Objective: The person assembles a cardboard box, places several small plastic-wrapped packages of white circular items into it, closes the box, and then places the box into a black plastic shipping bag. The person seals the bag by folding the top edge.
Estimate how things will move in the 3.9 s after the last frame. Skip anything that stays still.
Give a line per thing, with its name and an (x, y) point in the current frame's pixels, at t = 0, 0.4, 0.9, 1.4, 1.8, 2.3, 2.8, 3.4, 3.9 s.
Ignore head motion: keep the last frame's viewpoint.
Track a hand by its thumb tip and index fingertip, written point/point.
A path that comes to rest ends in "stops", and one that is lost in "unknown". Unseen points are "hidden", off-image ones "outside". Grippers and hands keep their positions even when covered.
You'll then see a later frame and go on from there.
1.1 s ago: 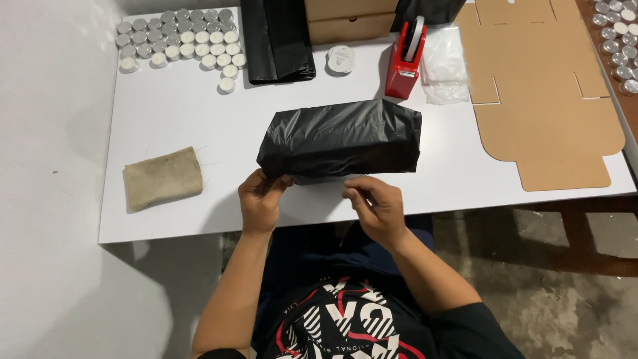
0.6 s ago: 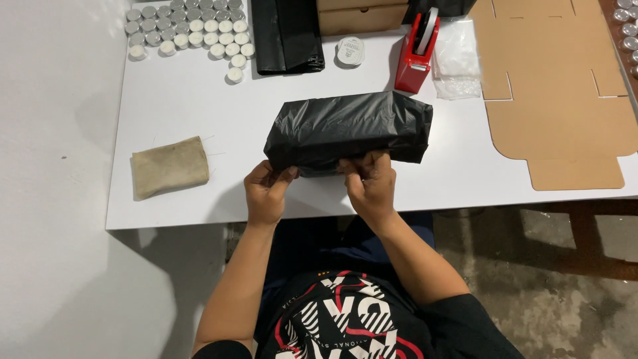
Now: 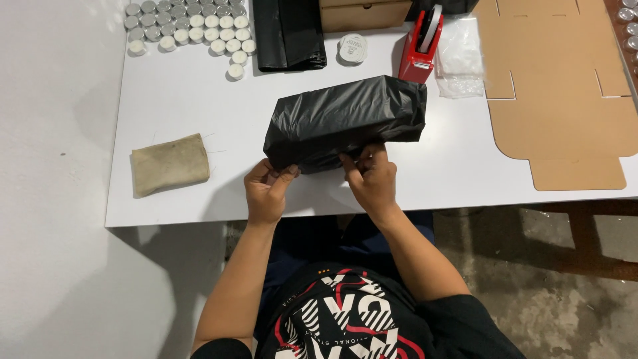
box wrapped in a black plastic shipping bag: (345, 122) (347, 124) (342, 132) (345, 144) (343, 144) (341, 146) (339, 146) (341, 138) (345, 123)
left hand: (299, 166)/(289, 175) (307, 182)/(276, 137) (324, 167)/(305, 141) (346, 189)/(344, 161) (315, 165)/(293, 143) (345, 148)/(335, 113) (331, 140)/(303, 108) (311, 179)/(315, 156) (309, 176)/(285, 140)
right hand: (346, 157)/(361, 161) (411, 154)/(421, 146) (419, 153)/(429, 143) (385, 168)/(405, 135) (381, 162)/(398, 133) (351, 149)/(356, 113) (368, 139)/(384, 104) (373, 175)/(368, 147) (385, 162)/(398, 127)

